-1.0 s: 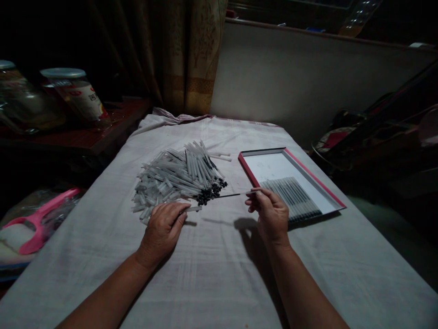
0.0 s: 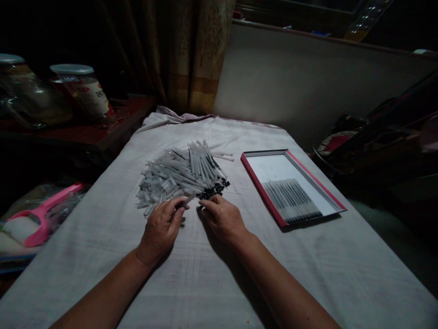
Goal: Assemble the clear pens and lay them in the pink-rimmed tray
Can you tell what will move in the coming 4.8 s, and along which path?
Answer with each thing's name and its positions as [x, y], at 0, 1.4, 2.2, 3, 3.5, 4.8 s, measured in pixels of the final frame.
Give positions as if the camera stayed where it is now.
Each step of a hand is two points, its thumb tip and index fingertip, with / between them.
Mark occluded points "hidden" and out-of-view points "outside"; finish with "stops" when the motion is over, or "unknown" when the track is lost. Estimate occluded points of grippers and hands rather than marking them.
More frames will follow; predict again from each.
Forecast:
clear pen barrel: [185, 201] [203, 215] stops
left hand: [184, 209]/[188, 201] [195, 221]/[202, 215] [197, 223]/[203, 217] [197, 224]/[203, 217] [197, 224]/[203, 217] [189, 218]/[193, 212]
right hand: [205, 211]/[199, 205] [215, 215]/[212, 212] [218, 218]/[215, 222] [217, 221]/[214, 217] [218, 219]/[214, 223] [217, 218]/[213, 221]

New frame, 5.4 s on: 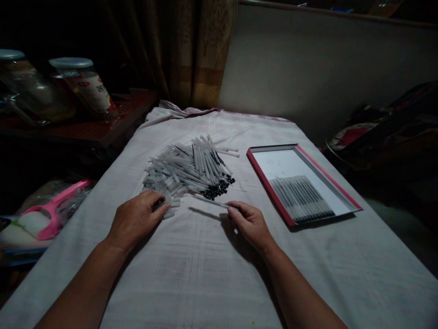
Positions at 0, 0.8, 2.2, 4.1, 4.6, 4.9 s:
clear pen barrel: [215, 204] [217, 206] [207, 218] [326, 197] stops
clear pen cap: [172, 204] [183, 207] [191, 219] hidden hidden hidden
left hand: [168, 202]/[165, 202] [183, 207]/[186, 199] [195, 222]/[199, 224] [197, 214]/[197, 208] stops
right hand: [228, 210]/[224, 209] [229, 211]/[226, 209] [222, 222]/[215, 226] [326, 192]/[324, 191] [327, 198]/[321, 191] unknown

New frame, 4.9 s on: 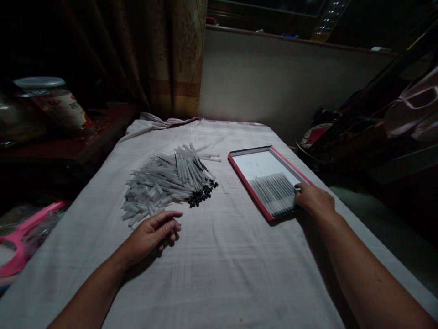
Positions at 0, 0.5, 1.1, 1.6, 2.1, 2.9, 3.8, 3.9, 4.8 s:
black ink refill: hidden hidden hidden hidden hidden [223, 178] [194, 210] hidden hidden
left hand: [179, 223]/[181, 216] [178, 223]/[181, 218] [177, 222]/[177, 226] [171, 219]/[176, 210] [169, 217]/[173, 210] [168, 217]/[171, 211] [172, 220]/[175, 213] [172, 220]/[175, 213] [176, 223]/[181, 216]

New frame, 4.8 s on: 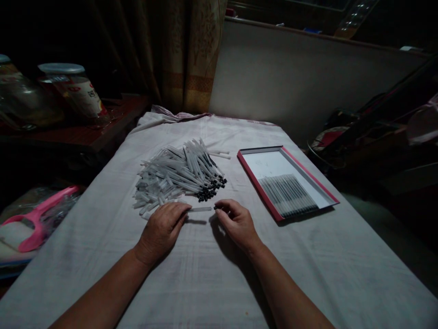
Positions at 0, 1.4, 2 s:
right hand: [219, 210]/[214, 207] [217, 216]/[214, 212] [217, 215]/[214, 217]

